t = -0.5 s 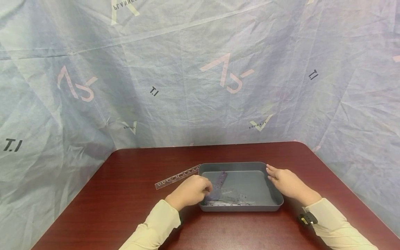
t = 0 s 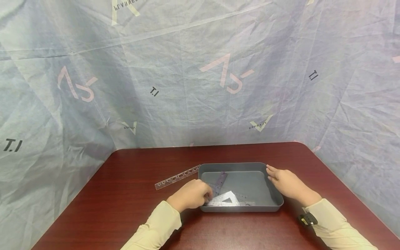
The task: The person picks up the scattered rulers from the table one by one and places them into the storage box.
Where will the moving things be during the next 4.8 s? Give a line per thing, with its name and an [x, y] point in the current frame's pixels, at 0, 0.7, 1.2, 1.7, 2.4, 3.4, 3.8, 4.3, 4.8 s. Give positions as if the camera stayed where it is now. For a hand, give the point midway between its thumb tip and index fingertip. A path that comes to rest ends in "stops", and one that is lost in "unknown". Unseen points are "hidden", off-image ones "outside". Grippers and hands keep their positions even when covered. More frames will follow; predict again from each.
left hand: [208, 199] [209, 200] [209, 194] [195, 176] [177, 173] [171, 183] stops

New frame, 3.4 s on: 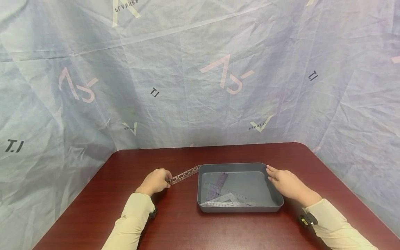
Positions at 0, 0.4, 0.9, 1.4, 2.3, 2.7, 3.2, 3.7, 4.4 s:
clear straight stencil ruler: [178, 178] [178, 178] [177, 178] [178, 178] [178, 178] [178, 179] [178, 176] [186, 166] [213, 178]
left hand: [171, 184] [171, 184] [171, 184] [170, 183] [170, 184] [169, 182] [169, 177] [171, 170] [195, 173]

